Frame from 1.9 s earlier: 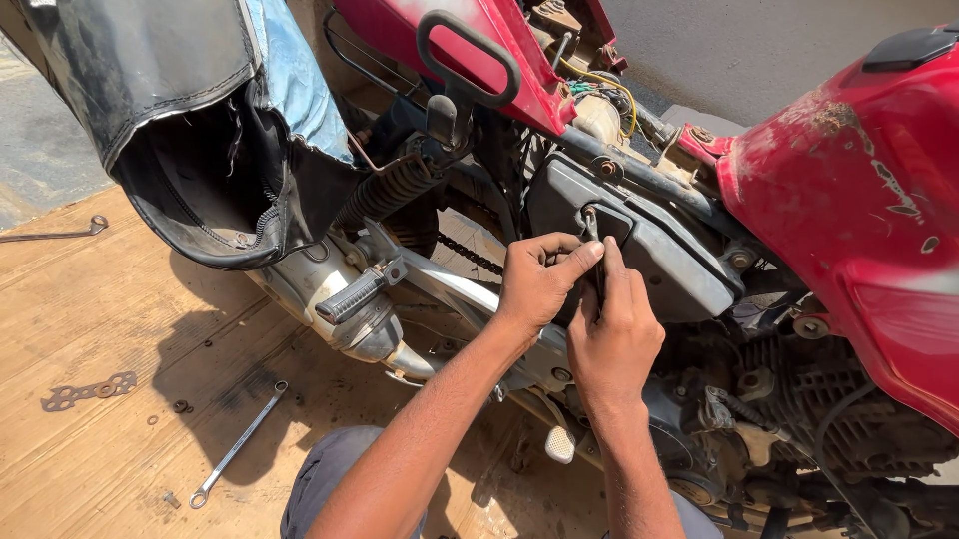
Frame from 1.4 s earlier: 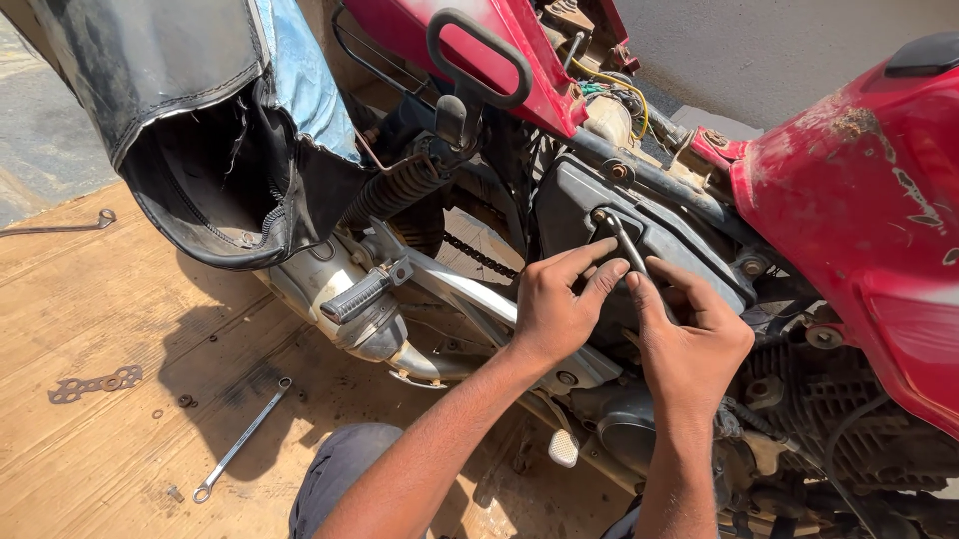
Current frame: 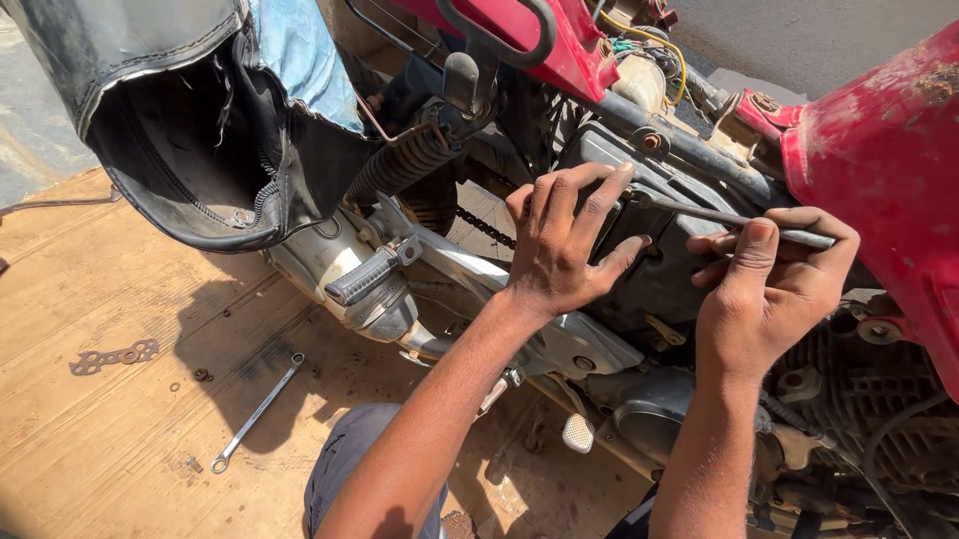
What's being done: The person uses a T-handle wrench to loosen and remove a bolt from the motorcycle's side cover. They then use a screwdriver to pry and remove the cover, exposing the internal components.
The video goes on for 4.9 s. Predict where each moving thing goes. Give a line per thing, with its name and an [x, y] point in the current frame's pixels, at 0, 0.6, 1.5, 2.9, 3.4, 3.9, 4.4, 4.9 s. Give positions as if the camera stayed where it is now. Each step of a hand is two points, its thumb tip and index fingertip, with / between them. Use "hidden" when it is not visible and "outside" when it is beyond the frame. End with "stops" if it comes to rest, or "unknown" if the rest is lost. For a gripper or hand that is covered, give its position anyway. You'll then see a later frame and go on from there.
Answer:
dark metal wrench: [727, 219] [729, 179] [681, 105] [718, 174] [722, 174] [723, 170] [725, 180] [710, 183]
left hand: [638, 239]/[627, 166] [629, 223]/[628, 171] [590, 217]/[602, 184] [592, 228]/[599, 192] [610, 238]/[615, 179] [586, 258]/[620, 185] [612, 282]/[617, 256] [602, 266]/[622, 180]
right hand: [763, 214]/[776, 226] [750, 165]/[774, 171] [684, 75]/[707, 62] [754, 155]/[770, 150] [754, 153]/[767, 152] [751, 155]/[779, 141] [713, 167]/[841, 122] [736, 169]/[795, 169]

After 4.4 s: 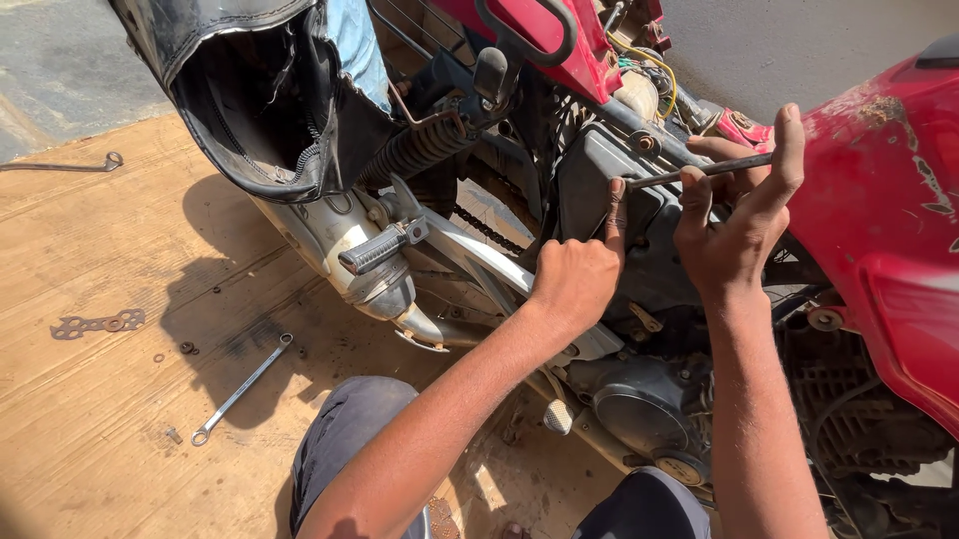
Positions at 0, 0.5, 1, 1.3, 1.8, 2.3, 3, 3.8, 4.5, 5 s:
dark metal wrench: [698, 171] [685, 177] [679, 229] [634, 246] [598, 250] [643, 268] [692, 143] [704, 138] [699, 139] [696, 144]
left hand: [593, 268]/[599, 246] [587, 251]/[610, 174] [583, 247]/[621, 174] [583, 249]/[619, 172] [573, 245]/[616, 176] [576, 238]/[614, 194] [558, 248]/[598, 179] [572, 238]/[611, 177] [587, 240]/[609, 175] [583, 245]/[610, 177]
right hand: [689, 162]/[788, 126] [707, 167]/[752, 168] [706, 221]/[710, 242] [633, 262]/[651, 256] [582, 277]/[612, 246] [652, 296]/[670, 294] [740, 103]/[727, 123] [749, 114]/[737, 125] [713, 118]/[719, 126] [700, 119]/[772, 82]

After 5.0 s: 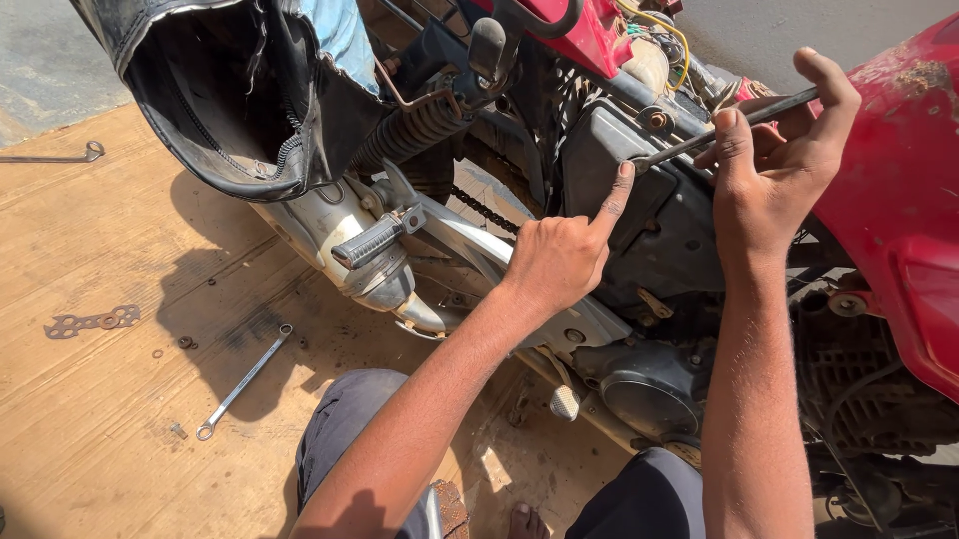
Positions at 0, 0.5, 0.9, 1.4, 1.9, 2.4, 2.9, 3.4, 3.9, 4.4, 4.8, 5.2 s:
dark metal wrench: [722, 132] [697, 213] [649, 244] [626, 255] [627, 272] [637, 203] [640, 85] [670, 90] [689, 118] [713, 109] [715, 125] [718, 141]
left hand: [595, 239]/[625, 167] [585, 237]/[631, 163] [581, 234]/[632, 158] [588, 222]/[602, 169] [597, 239]/[615, 220] [618, 208]/[626, 199] [656, 147]/[634, 140] [664, 151]/[654, 130] [665, 166]/[657, 146] [645, 167]/[656, 144] [635, 175]/[653, 148] [616, 179]/[646, 143]
right hand: [727, 103]/[811, 59] [724, 203]/[731, 231] [648, 265]/[625, 275] [634, 278]/[613, 279] [639, 287]/[622, 298] [668, 298]/[645, 287] [661, 291]/[634, 290] [663, 294]/[635, 294] [643, 294]/[634, 298] [691, 103]/[701, 109] [709, 105]/[716, 115] [697, 126]/[708, 139]

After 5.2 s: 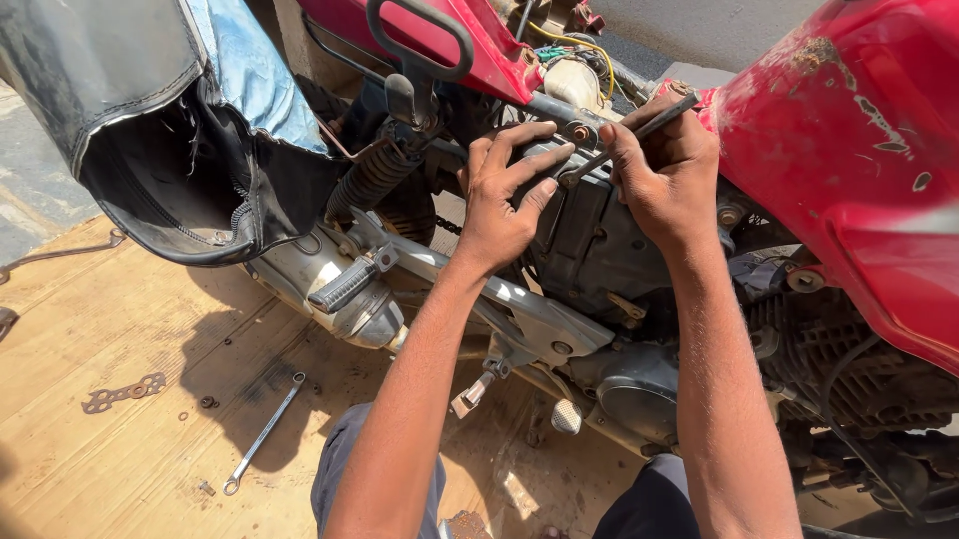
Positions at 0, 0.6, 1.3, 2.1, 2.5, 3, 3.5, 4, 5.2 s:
dark metal wrench: [631, 138] [635, 160] [624, 209] [589, 244] [584, 247] [625, 218] [593, 107] [608, 110] [610, 117]
left hand: [552, 188]/[569, 151] [569, 181]/[567, 151] [565, 182]/[561, 154] [562, 186]/[565, 152] [560, 189]/[565, 149] [564, 196]/[552, 163] [547, 189]/[541, 177] [555, 194]/[552, 166] [556, 194]/[552, 161]
right hand: [608, 127]/[622, 138] [617, 151]/[625, 157] [643, 214]/[659, 216] [592, 256]/[607, 266] [585, 263]/[598, 272] [665, 227]/[672, 229] [605, 35]/[614, 54] [632, 45]/[641, 68] [644, 49]/[649, 66]

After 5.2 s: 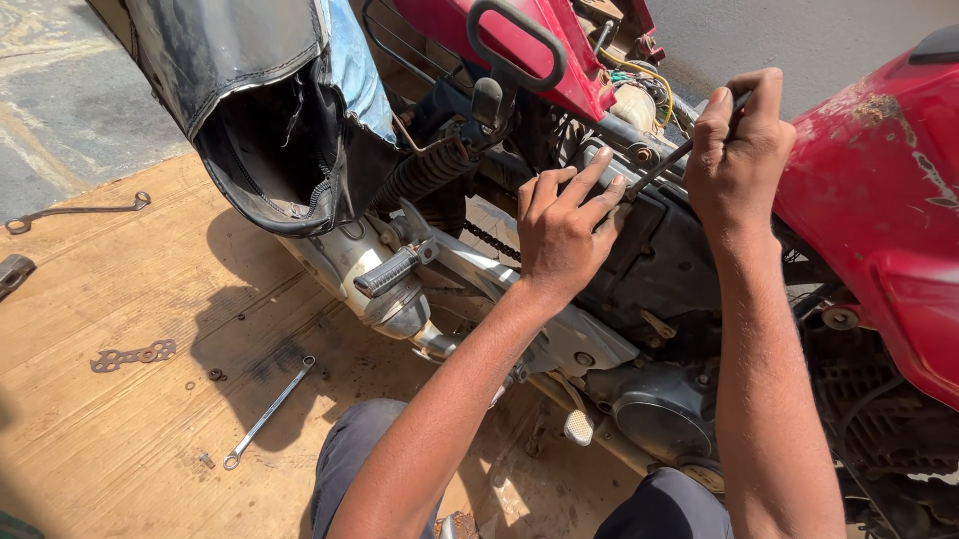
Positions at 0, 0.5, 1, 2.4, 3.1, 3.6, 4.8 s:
dark metal wrench: [685, 148] [686, 169] [694, 163] [695, 158] [695, 167] [698, 173] [685, 181]
right hand: [730, 93]/[730, 108] [721, 129]/[728, 146] [697, 132]/[752, 115] [656, 164]/[753, 116] [707, 154]/[769, 125] [717, 171]/[762, 141] [666, 192]/[690, 177]

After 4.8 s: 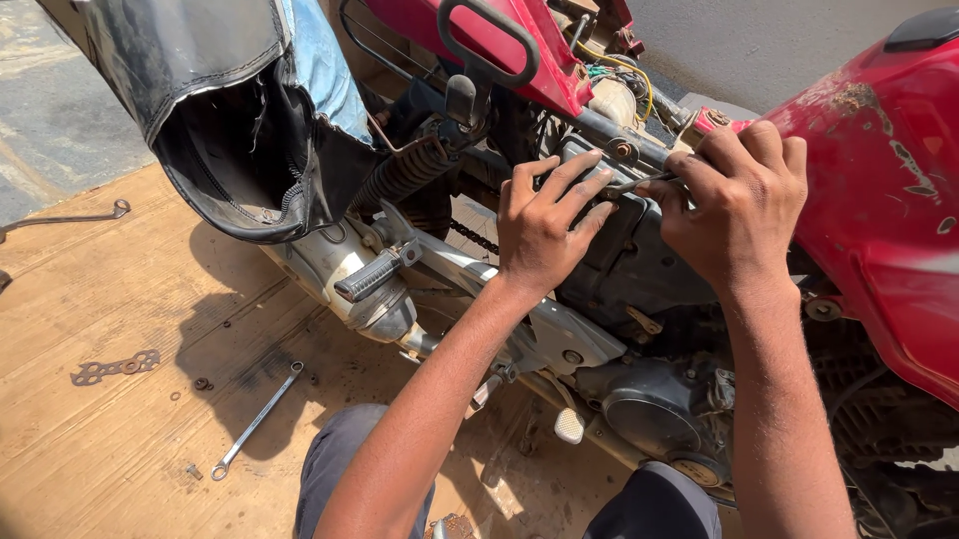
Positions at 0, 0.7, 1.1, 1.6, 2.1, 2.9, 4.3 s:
dark metal wrench: [670, 177] [671, 191] [666, 184] [659, 163] [654, 178] [665, 199] [593, 262]
left hand: [606, 209]/[607, 174] [608, 206]/[609, 177] [606, 205]/[607, 178] [607, 201]/[604, 181] [598, 202]/[597, 182] [604, 206]/[605, 184] [593, 262]/[588, 259]
right hand: [651, 188]/[675, 173] [668, 211]/[686, 191] [664, 193]/[682, 175] [643, 179]/[674, 162] [648, 195]/[665, 183] [649, 202]/[682, 197] [554, 342]/[563, 332]

